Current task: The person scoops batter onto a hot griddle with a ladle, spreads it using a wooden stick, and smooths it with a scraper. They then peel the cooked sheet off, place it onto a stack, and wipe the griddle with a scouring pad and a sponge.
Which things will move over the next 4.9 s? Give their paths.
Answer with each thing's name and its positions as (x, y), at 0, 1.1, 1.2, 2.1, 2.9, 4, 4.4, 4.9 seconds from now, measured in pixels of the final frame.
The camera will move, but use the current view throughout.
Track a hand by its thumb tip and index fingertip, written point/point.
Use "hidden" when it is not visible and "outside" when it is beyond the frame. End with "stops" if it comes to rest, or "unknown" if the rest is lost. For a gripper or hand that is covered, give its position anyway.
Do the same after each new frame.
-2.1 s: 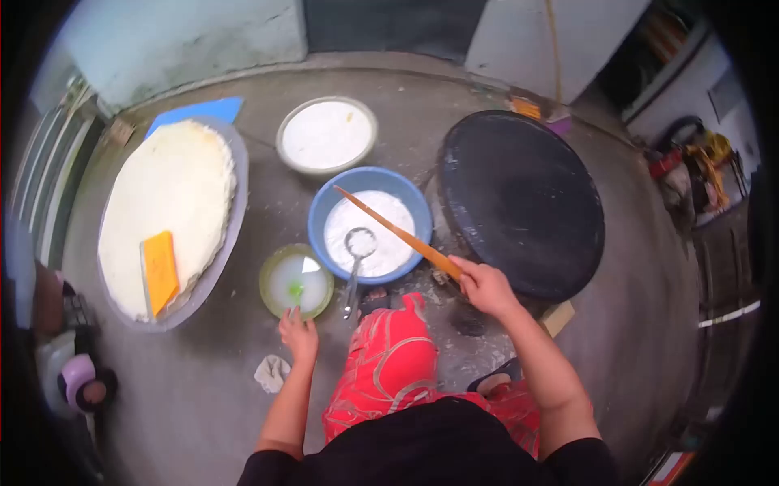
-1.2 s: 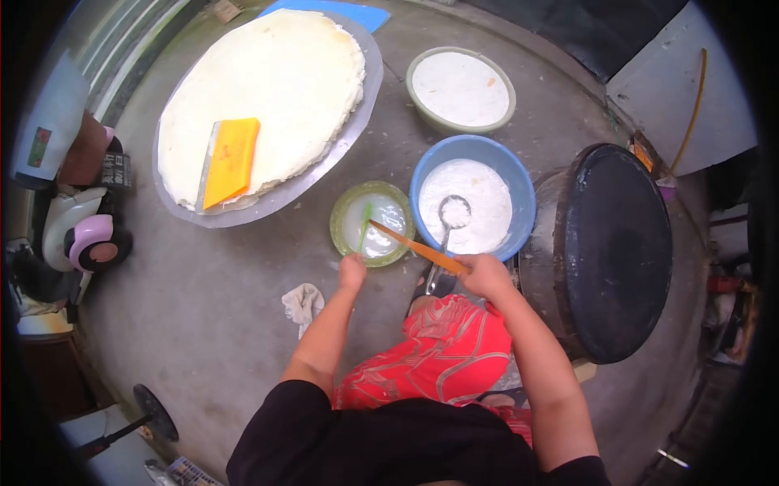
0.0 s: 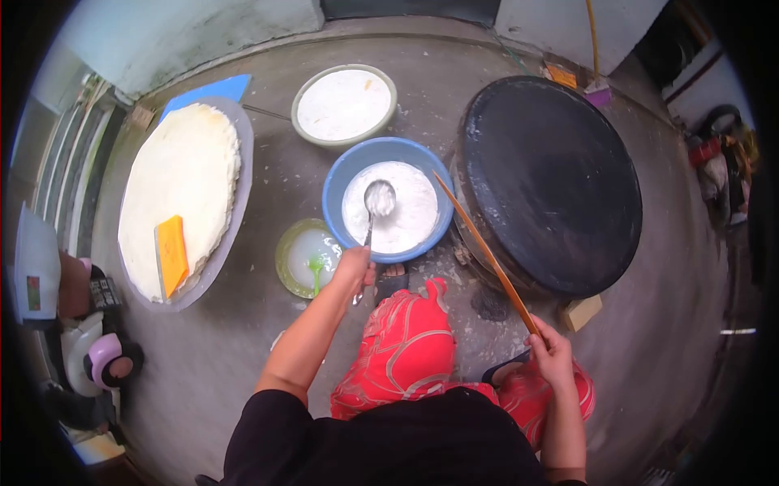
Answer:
long wooden spreading stick: (489, 256) (492, 252) (491, 253) (498, 235) (583, 209) (546, 199) (534, 169) (557, 152)
metal ladle: (370, 231) (391, 228) (371, 224) (369, 220) (501, 126) (507, 109) (487, 120) (398, 218)
left hand: (368, 247)/(376, 255) (372, 246)/(368, 249) (352, 246)/(350, 248) (347, 256)/(365, 261) (497, 154)/(507, 154) (501, 115)/(514, 120) (475, 144)/(504, 140) (390, 238)/(407, 232)
right hand: (533, 337)/(532, 316) (542, 333)/(543, 311) (540, 337)/(541, 315) (546, 335)/(543, 317) (601, 287)/(610, 260) (576, 253)/(574, 230) (555, 226)/(555, 199) (567, 204)/(570, 184)

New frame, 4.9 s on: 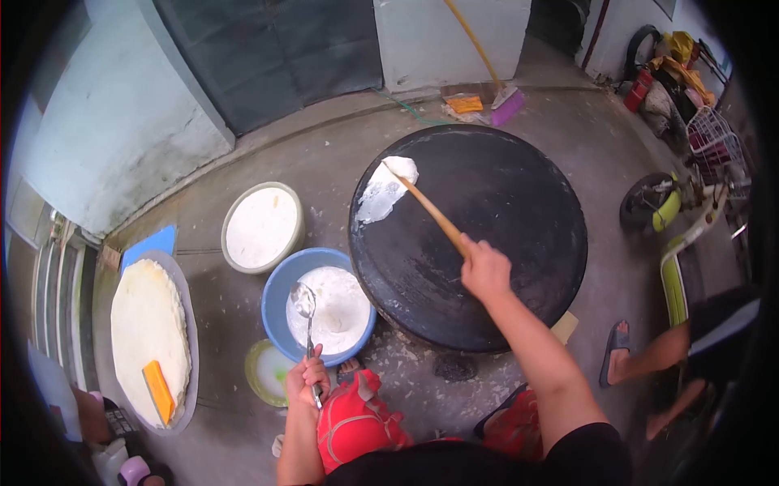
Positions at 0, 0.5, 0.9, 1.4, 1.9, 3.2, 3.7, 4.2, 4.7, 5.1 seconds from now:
long wooden spreading stick: (438, 216) (414, 217) (457, 195) (434, 209) (470, 176) (480, 190) (536, 198) (554, 225) (558, 216) (560, 219)
metal ladle: (309, 335) (310, 336) (310, 338) (306, 340) (307, 339) (304, 343) (304, 344) (294, 348) (275, 358) (301, 356)
left hand: (305, 354)/(317, 347) (309, 357)/(319, 348) (308, 358)/(317, 351) (304, 356)/(314, 349) (304, 357)/(314, 350) (301, 356)/(311, 350) (298, 357)/(308, 352) (293, 358)/(301, 353) (277, 378)/(274, 380) (296, 372)/(310, 365)
right hand: (468, 265)/(464, 243) (453, 262)/(447, 239) (485, 239)/(484, 217) (461, 256)/(461, 231) (487, 219)/(488, 198) (489, 242)/(496, 212) (537, 253)/(548, 227) (552, 285)/(568, 262) (568, 244)/(564, 232) (570, 244)/(564, 234)

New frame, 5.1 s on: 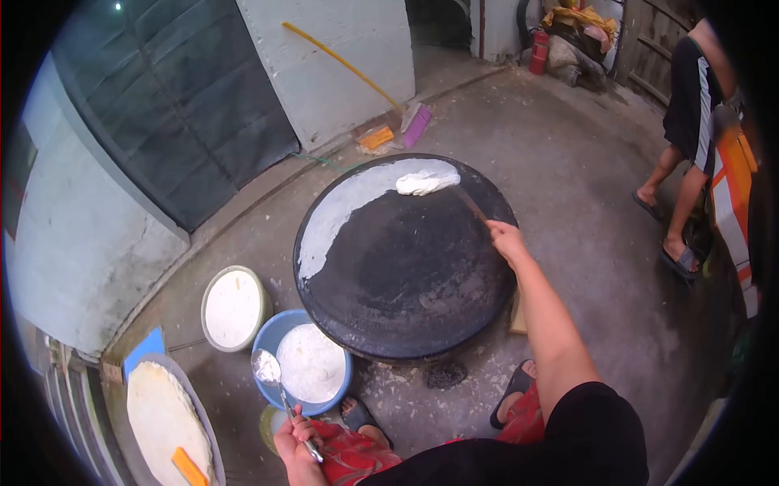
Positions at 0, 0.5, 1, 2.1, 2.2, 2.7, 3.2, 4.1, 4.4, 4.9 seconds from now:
long wooden spreading stick: (476, 209) (449, 227) (429, 241) (397, 272) (383, 279) (377, 302) (386, 354) (318, 343) (340, 363) (343, 360)
metal ladle: (286, 401) (285, 400) (282, 400) (280, 406) (279, 406) (277, 409) (276, 419) (263, 424) (260, 426) (266, 428)
left hand: (287, 415)/(295, 406) (286, 418)/(297, 410) (286, 420)/(296, 410) (285, 425)/(297, 417) (283, 425)/(294, 416) (281, 427)/(293, 419) (280, 434)/(291, 426) (270, 443)/(280, 435) stops
right hand: (493, 227)/(486, 221) (468, 252)/(464, 242) (461, 260)/(458, 251) (425, 286)/(419, 278) (408, 293)/(403, 284) (421, 316)/(415, 305) (433, 390)/(427, 373) (334, 381)/(332, 350) (351, 406)/(357, 372) (355, 392)/(352, 362)

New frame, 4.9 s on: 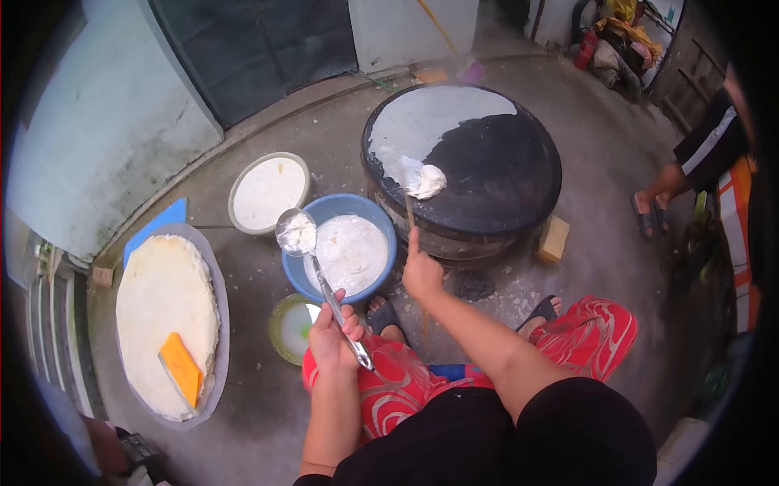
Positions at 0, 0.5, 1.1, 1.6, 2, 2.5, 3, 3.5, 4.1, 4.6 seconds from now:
long wooden spreading stick: (411, 224) (462, 228) (469, 245) (519, 219) (539, 215) (550, 200) (546, 202) (567, 172) (542, 127) (528, 110)
metal ladle: (323, 281) (326, 275) (341, 269) (350, 266) (363, 261) (375, 251) (379, 241) (376, 232) (381, 227) (387, 219)
left hand: (322, 303)/(339, 292) (328, 300)/(346, 289) (339, 294)/(357, 284) (347, 288)/(365, 278) (358, 281)/(376, 272) (370, 268)/(386, 261) (373, 258)/(388, 251) (371, 251)/(386, 244) (376, 245)/(391, 238) (381, 240)/(396, 231)
right hand: (414, 263)/(421, 227) (458, 278)/(471, 242) (475, 284)/(473, 251) (525, 266)/(526, 234) (551, 259)/(551, 239) (560, 231)/(559, 213) (572, 229)/(564, 212) (584, 192)/(576, 179) (561, 151)/(552, 137) (545, 131)/(539, 121)

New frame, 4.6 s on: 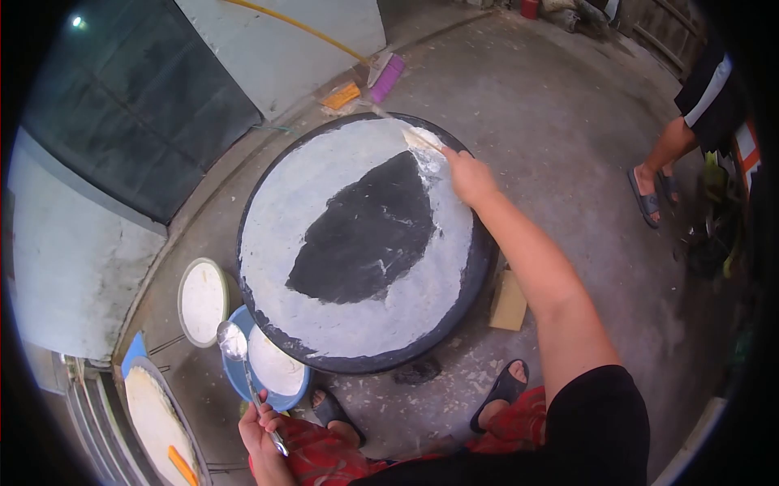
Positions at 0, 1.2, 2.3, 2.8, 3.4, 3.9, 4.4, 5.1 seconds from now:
long wooden spreading stick: (426, 142) (391, 224) (375, 262) (380, 308) (326, 330) (367, 301) (407, 261) (446, 263)
metal ladle: (250, 379) (239, 403) (239, 412) (237, 417) (237, 420) (238, 415) (238, 415) (246, 415)
left hand: (248, 402)/(259, 392) (243, 422)/(254, 415) (245, 430)/(255, 422) (242, 432)/(253, 425) (240, 432)/(251, 427) (243, 430)/(253, 424) stops
right hand: (461, 167)/(451, 151) (417, 248)/(410, 239) (424, 284)/(417, 273) (406, 323)/(395, 305) (369, 367)/(355, 346) (411, 346)/(399, 325) (440, 317)/(439, 291) (466, 314)/(464, 291)

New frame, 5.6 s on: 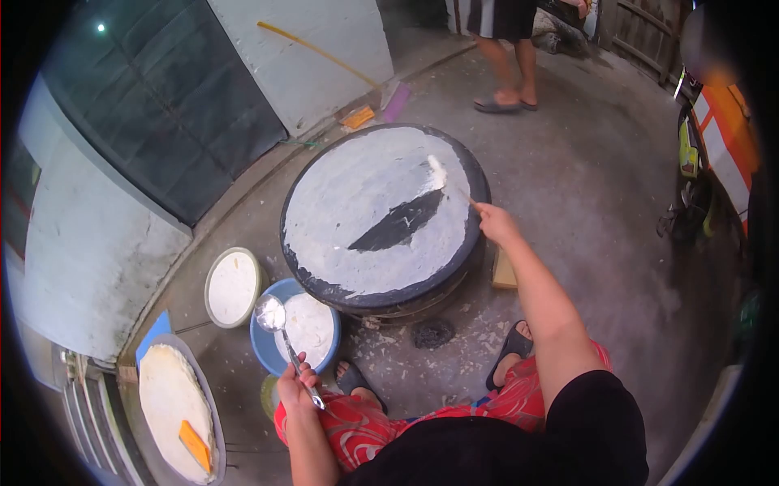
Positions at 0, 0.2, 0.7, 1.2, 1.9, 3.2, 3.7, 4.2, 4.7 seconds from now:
long wooden spreading stick: (465, 197) (470, 192) (444, 221) (424, 244) (395, 273) (446, 257) (476, 236) (451, 270) (454, 272)
metal ladle: (288, 346) (289, 345) (291, 345) (288, 349) (285, 355) (287, 355) (287, 359) (288, 364) (294, 355)
left hand: (287, 362)/(300, 354) (288, 361)/(300, 353) (290, 360)/(303, 352) (287, 363)/(300, 355) (285, 367)/(298, 361) (286, 367)/(298, 361) (285, 369)/(295, 363) (288, 373)/(297, 374) (288, 386)/(304, 373)
right hand: (484, 214)/(479, 206) (480, 208)/(475, 201) (470, 235)/(464, 227) (453, 258)/(447, 251) (431, 281)/(423, 274) (474, 297)/(467, 275) (499, 261)/(495, 249) (482, 288)/(477, 279) (477, 301)/(472, 292)

